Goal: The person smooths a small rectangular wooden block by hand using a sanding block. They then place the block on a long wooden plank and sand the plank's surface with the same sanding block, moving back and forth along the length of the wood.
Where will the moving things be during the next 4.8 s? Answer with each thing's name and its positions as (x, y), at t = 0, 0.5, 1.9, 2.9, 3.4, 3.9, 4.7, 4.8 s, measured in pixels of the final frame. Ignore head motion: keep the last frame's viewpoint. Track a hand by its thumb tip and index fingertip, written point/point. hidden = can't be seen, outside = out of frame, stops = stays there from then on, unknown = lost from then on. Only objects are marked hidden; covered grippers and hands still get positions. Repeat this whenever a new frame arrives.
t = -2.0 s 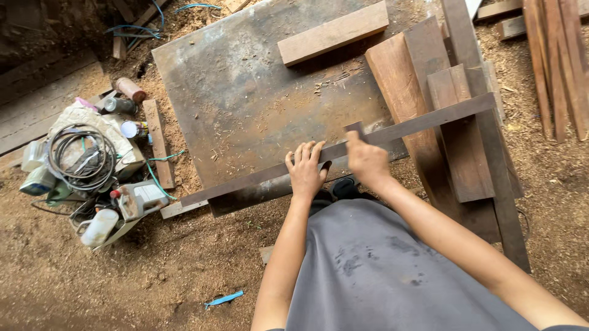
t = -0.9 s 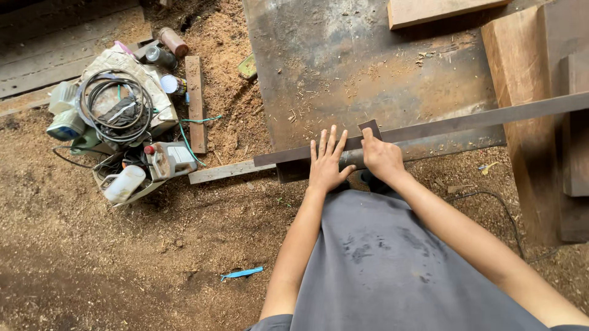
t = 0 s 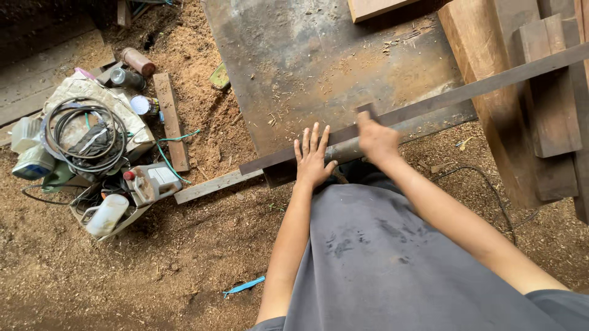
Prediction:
small dark sanding block (sandpaper): (366, 115) (397, 109) (347, 128) (340, 125) (352, 131) (351, 128) (355, 128) (356, 129)
left hand: (337, 165)/(327, 127) (335, 167)/(328, 128) (327, 169)/(320, 131) (330, 163)/(319, 130) (341, 160)/(328, 126) (337, 145)/(343, 123) (340, 144)/(351, 120) (339, 145)/(345, 121)
right hand: (365, 124)/(365, 122) (389, 117)/(393, 114) (340, 139)/(344, 129) (347, 141)/(337, 132) (345, 145)/(337, 138) (361, 153)/(353, 137) (364, 138)/(361, 119) (364, 138)/(361, 119)

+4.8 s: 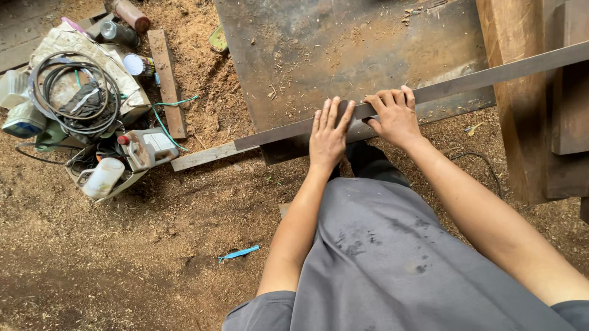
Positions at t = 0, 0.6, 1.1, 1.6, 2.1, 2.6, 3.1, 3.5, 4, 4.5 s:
long dark wooden strip: (419, 95) (415, 96) (418, 95) (417, 95) (421, 98) (419, 101) (407, 91) (407, 91) (396, 87) (399, 88)
small dark sanding block (sandpaper): (362, 111) (372, 109) (373, 110) (374, 109) (365, 114) (356, 111) (342, 106) (339, 105) (354, 104) (353, 103)
left hand: (341, 128)/(350, 102) (334, 134)/(332, 98) (333, 116)/(337, 96) (362, 113)/(366, 89) (351, 131)/(355, 92) (365, 134)/(346, 84) (340, 131)/(335, 87) (339, 128)/(338, 66) (336, 124)/(348, 78) (339, 112)/(344, 90)
right hand: (369, 122)/(368, 100) (372, 122)/(366, 100) (376, 120)/(369, 99) (378, 120)/(374, 96) (364, 133)/(363, 88) (371, 135)/(365, 111) (352, 124)/(355, 107) (349, 117)/(341, 88) (362, 105)/(357, 86) (373, 103)/(360, 82)

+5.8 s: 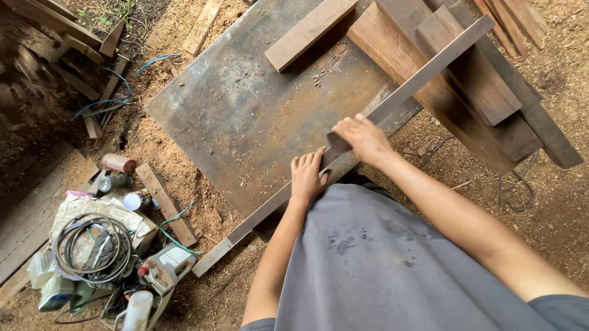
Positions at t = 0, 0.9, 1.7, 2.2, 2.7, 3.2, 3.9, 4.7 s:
long dark wooden strip: (361, 126) (372, 116) (376, 117) (385, 105) (373, 108) (375, 113) (364, 114) (346, 126)
small dark sanding block (sandpaper): (339, 143) (327, 155) (333, 155) (355, 132) (374, 108) (383, 104) (380, 102) (334, 140)
left hand: (326, 170)/(321, 146) (323, 173)/(315, 145) (321, 185)/(307, 156) (349, 164)/(325, 135) (382, 127)/(354, 99) (389, 125)/(355, 98) (389, 119)/(351, 106) (353, 154)/(322, 146)
right hand: (357, 141)/(336, 125) (346, 155)/(325, 139) (351, 150)/(326, 139) (370, 133)/(347, 118) (393, 110)/(365, 92) (402, 107)/(368, 91) (399, 106)/(370, 88) (351, 148)/(319, 129)

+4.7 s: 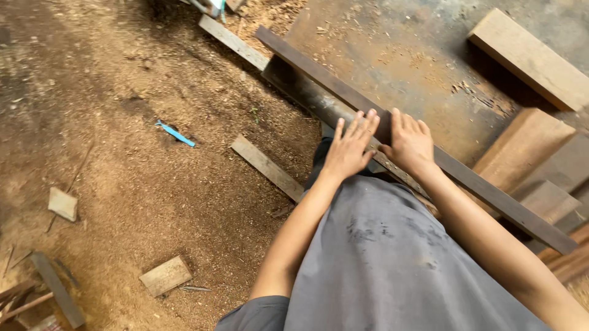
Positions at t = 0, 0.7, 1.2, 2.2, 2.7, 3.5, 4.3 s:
long dark wooden strip: (405, 137) (410, 145) (406, 151) (393, 139) (389, 137) (387, 148) (385, 147)
small dark sanding block (sandpaper): (385, 128) (372, 121) (374, 130) (326, 96) (319, 96) (297, 96) (295, 88)
left hand: (374, 152)/(377, 117) (340, 134)/(351, 95) (328, 130)/(344, 94) (294, 106)/(306, 69) (284, 101)/(296, 66) (284, 101)/(302, 71) (282, 93)/(295, 69)
right hand: (379, 148)/(395, 108) (373, 140)/(392, 106) (370, 144)/(391, 111) (322, 115)/(338, 81) (315, 115)/(332, 83) (297, 105)/(306, 79) (293, 103)/(303, 77)

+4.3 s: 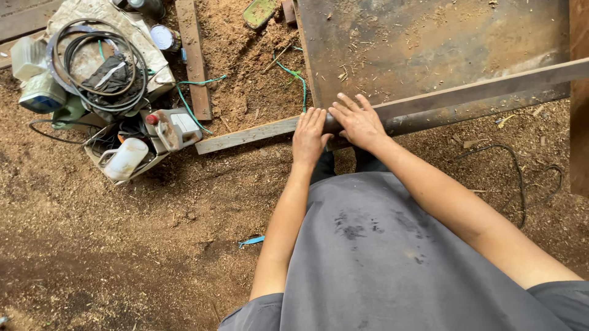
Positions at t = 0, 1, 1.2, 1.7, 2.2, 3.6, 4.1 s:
long dark wooden strip: (469, 93) (490, 85) (503, 73) (509, 73) (487, 73) (516, 69) (489, 74)
small dark sanding block (sandpaper): (333, 123) (375, 114) (410, 99) (436, 90) (411, 94) (567, 59) (539, 62)
left hand: (328, 136)/(322, 109) (368, 124)/(368, 96) (404, 112)/(406, 81) (430, 105)/(430, 70) (407, 111)/(405, 78) (554, 77)/(559, 37) (535, 80)/(540, 41)
right hand: (343, 135)/(332, 109) (382, 122)/(373, 101) (418, 106)/(410, 84) (439, 105)/(435, 72) (419, 107)/(411, 81) (566, 75)/(572, 32) (543, 78)/(543, 42)

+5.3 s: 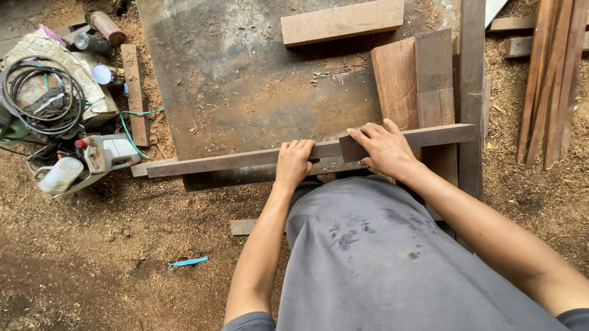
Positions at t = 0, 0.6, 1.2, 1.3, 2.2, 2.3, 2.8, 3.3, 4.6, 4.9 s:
long dark wooden strip: (315, 151) (363, 150) (374, 144) (371, 144) (335, 148) (326, 150) (314, 167) (311, 168) (313, 173) (313, 167)
small dark sanding block (sandpaper): (352, 148) (370, 150) (354, 148) (362, 145) (278, 152) (267, 154) (214, 166) (209, 169) (227, 175) (266, 172)
left hand: (307, 161)/(311, 147) (348, 157)/(353, 146) (326, 167)/(320, 128) (323, 167)/(313, 130) (275, 176)/(260, 144) (262, 177)/(251, 147) (215, 191)/(203, 168) (215, 197)/(204, 173) (232, 202)/(228, 180) (256, 209)/(255, 180)
right hand: (364, 163)/(350, 129) (382, 167)/(374, 132) (365, 162)/(353, 127) (373, 162)/(362, 126) (288, 169)/(278, 138) (272, 166)/(260, 137) (220, 169)/(214, 153) (219, 175)/(211, 158) (241, 182)/(225, 164) (274, 185)/(260, 158)

